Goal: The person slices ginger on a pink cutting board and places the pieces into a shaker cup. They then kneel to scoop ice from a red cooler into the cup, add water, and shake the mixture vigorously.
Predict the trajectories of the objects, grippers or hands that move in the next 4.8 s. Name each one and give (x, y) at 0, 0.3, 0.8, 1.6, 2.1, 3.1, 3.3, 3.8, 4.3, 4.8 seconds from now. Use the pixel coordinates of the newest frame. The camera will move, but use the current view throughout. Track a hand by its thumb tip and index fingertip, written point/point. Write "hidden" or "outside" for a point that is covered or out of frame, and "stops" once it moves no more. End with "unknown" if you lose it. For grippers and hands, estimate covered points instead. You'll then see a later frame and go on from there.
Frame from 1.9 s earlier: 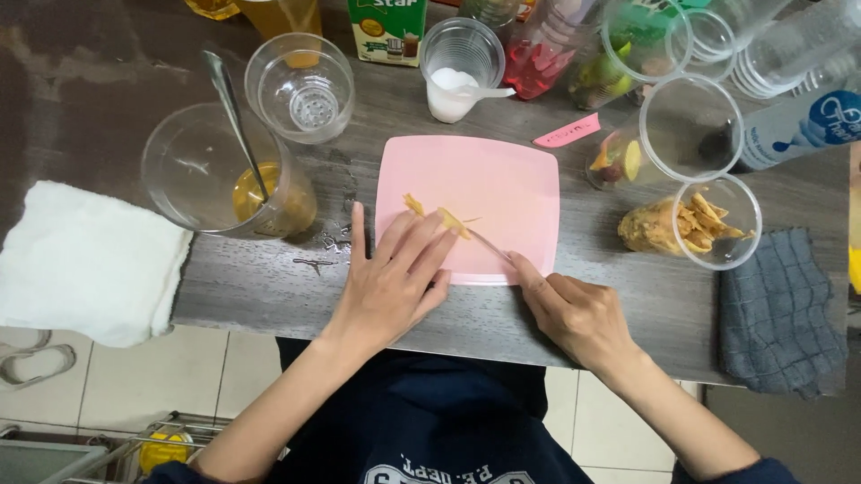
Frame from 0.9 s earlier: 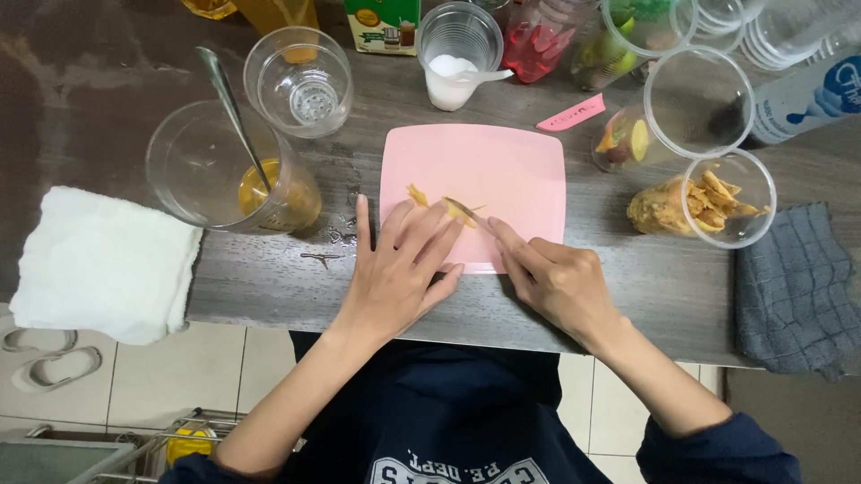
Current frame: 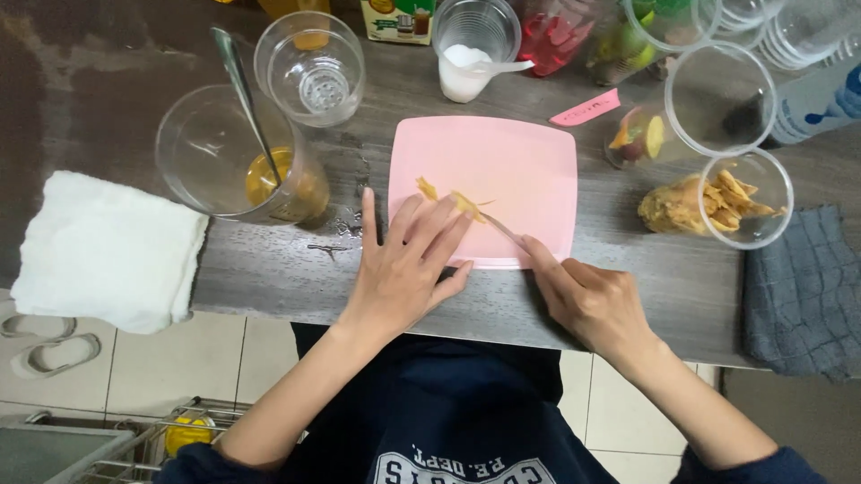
pink-handled knife: (522, 245) (526, 241) (498, 229) (524, 253) (521, 230) (494, 230) (493, 230) (520, 253) (502, 230) (496, 231)
right hand: (547, 261)/(526, 244) (541, 256)/(525, 237) (516, 245)/(496, 224) (547, 270)/(528, 254) (543, 252)/(524, 237) (506, 244)/(491, 227) (508, 244)/(490, 225) (547, 274)/(525, 257) (522, 245)/(502, 230) (516, 247)/(494, 229)

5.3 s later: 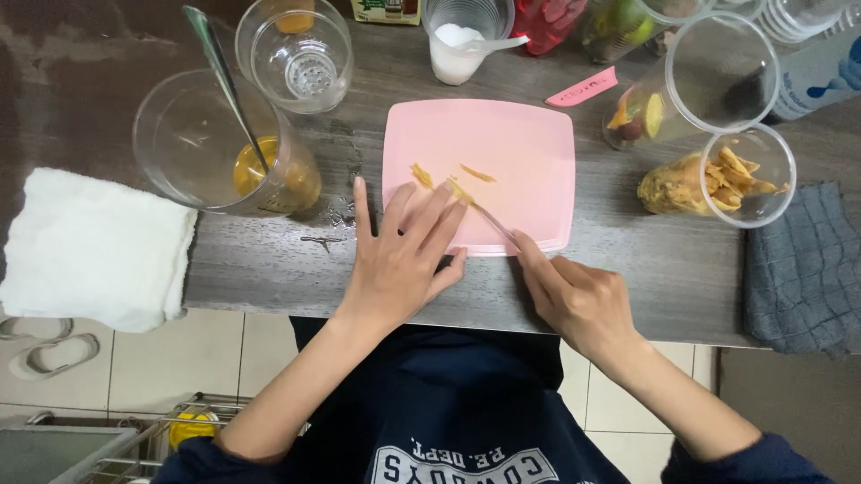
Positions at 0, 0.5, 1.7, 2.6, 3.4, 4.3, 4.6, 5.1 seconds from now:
pink-handled knife: (514, 239) (498, 219) (518, 237) (516, 248) (518, 252) (499, 230) (497, 227) (518, 247)
right hand: (535, 260)/(516, 240) (515, 234)/(497, 217) (533, 250)/(516, 233) (536, 267)/(514, 246) (535, 266)/(517, 248) (516, 242)/(499, 228) (510, 239)/(497, 229) (539, 266)/(515, 246)

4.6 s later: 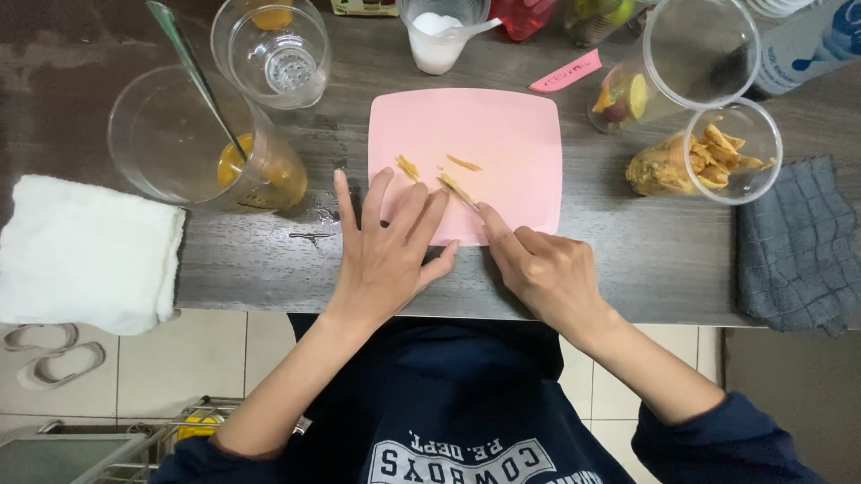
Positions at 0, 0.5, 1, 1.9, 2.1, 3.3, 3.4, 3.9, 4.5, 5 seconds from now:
pink-handled knife: (482, 214) (504, 234) (526, 177) (531, 172) stops
clear shaker cup with yellow liquid: (213, 145) (213, 145) (213, 145) (213, 145) (213, 145) (301, 222) (316, 245) (368, 251) (385, 233) (396, 299)
long metal spoon: (200, 82) (200, 82) (200, 82) (200, 82) (200, 82) (335, 191) (365, 251) (481, 362) (558, 358) (506, 181)
yellow ginger slice: (452, 186) (454, 188) (454, 188) (453, 181) (452, 174) (414, 162) stops
left hand: (455, 238)/(445, 195) (455, 238)/(444, 196) (440, 216)/(436, 199) (387, 242)/(386, 239) (368, 254)/(367, 249) (359, 241)/(240, 182) (365, 284)/(258, 201) (402, 280)/(317, 208) (433, 274)/(334, 182) (463, 338)/(344, 236)
right hand: (497, 226)/(484, 217) (528, 253)/(503, 233) (534, 185)/(527, 173) (466, 196)/(472, 183) (468, 191)/(472, 185) (295, 194)/(283, 196) (320, 317)/(286, 266) (513, 476)/(494, 407) outside/(636, 428) (581, 192)/(547, 191)

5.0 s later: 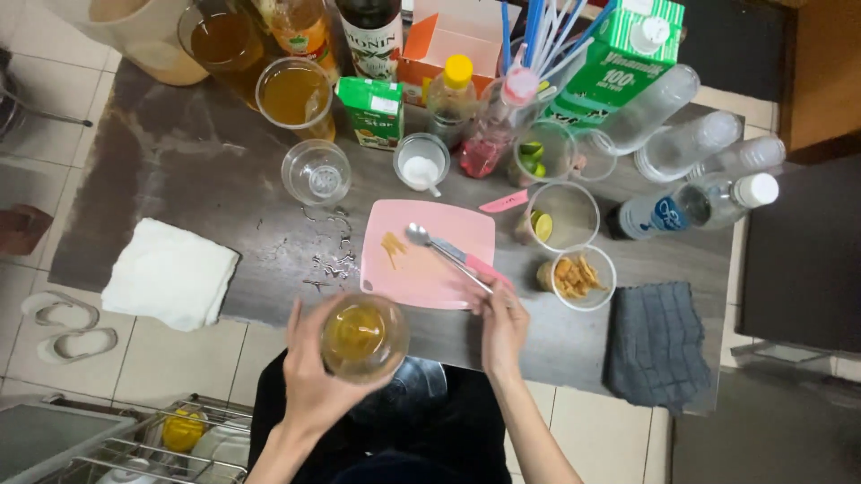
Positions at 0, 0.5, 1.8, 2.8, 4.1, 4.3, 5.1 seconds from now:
clear shaker cup with yellow liquid: (362, 336) (409, 460) outside outside (687, 283) (696, 287) (667, 287)
long metal spoon: (457, 265) (431, 248) (431, 248) hidden hidden hidden hidden
red cooler lid: hidden hidden (624, 225) (624, 225) (628, 229) (644, 224) (609, 212)
left hand: (397, 366)/(337, 296) outside/(386, 424) outside outside (693, 267)/(683, 291) (702, 267)/(688, 293) (672, 268)/(662, 294)
right hand: (498, 284)/(479, 278) (471, 371)/(481, 364) outside outside (653, 224)/(645, 240) (668, 218)/(654, 216) (609, 204)/(601, 195)

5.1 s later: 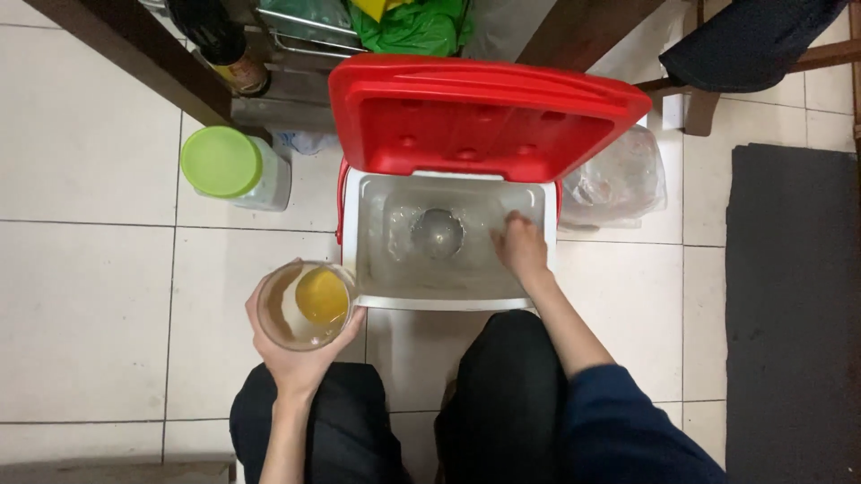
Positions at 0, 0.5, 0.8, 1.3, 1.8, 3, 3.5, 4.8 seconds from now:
clear shaker cup with yellow liquid: (308, 302) (307, 321) (297, 323) (307, 329) (303, 279) stops
clear plastic tub: (451, 239) (462, 231) (687, 217) (634, 161) (634, 173) stops
small steel bowl: (437, 234) (437, 234) (437, 234) (437, 234) (437, 234) (430, 267) (474, 222) (483, 228)
left hand: (361, 310)/(280, 272) (362, 331)/(278, 289) (355, 332)/(269, 292) (362, 340)/(279, 298) (355, 290)/(269, 256) (348, 289)/(257, 255) (355, 280)/(267, 248) (355, 288)/(259, 251)
right hand: (494, 236)/(509, 220) (543, 245)/(534, 247) (752, 275)/(758, 285) (674, 207)/(675, 212) (471, 246)/(463, 230) (447, 265)/(429, 263) (512, 205)/(512, 198) (488, 229)/(487, 224)

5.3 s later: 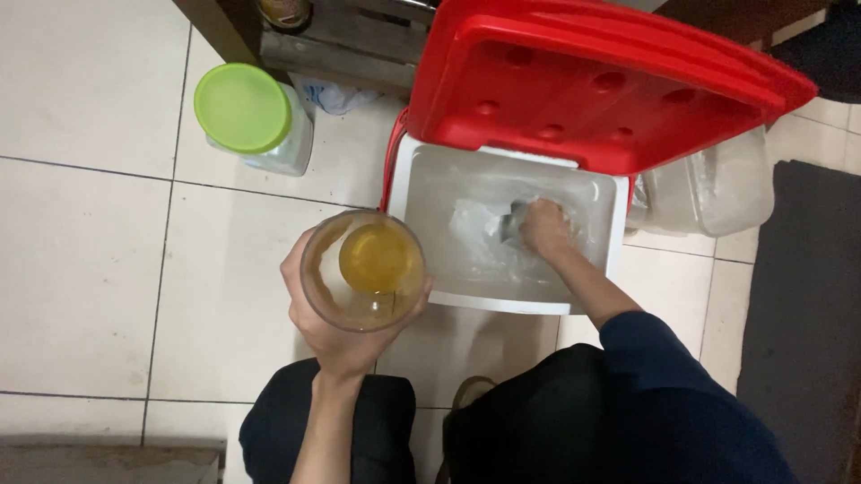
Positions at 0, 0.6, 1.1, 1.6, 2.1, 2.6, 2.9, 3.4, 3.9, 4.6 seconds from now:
clear shaker cup with yellow liquid: (366, 268) (377, 260) (414, 246) (499, 258) (504, 255) (408, 231) (392, 230) (377, 228) (390, 228) (376, 229)
small steel bowl: (527, 225) (498, 222) (534, 234) (693, 275) (815, 251) (525, 230) (506, 234) (511, 234) (501, 236) (852, 180)
left hand: (428, 286)/(324, 232) (437, 281)/(340, 226) (451, 266)/(386, 208) (513, 287)/(507, 218) (530, 284)/(481, 210) (462, 247)/(361, 199) (444, 240)/(347, 197) (439, 229)/(332, 199) (446, 229)/(355, 202) (433, 233)/(343, 203)
right hand: (535, 230)/(533, 225) (512, 226)/(518, 223) (544, 241)/(536, 215) (639, 276)/(645, 212) (718, 264)/(736, 183) (522, 238)/(501, 224) (515, 241)/(510, 216) (710, 233)/(702, 234) (498, 232)/(500, 237) (769, 233)/(776, 245)

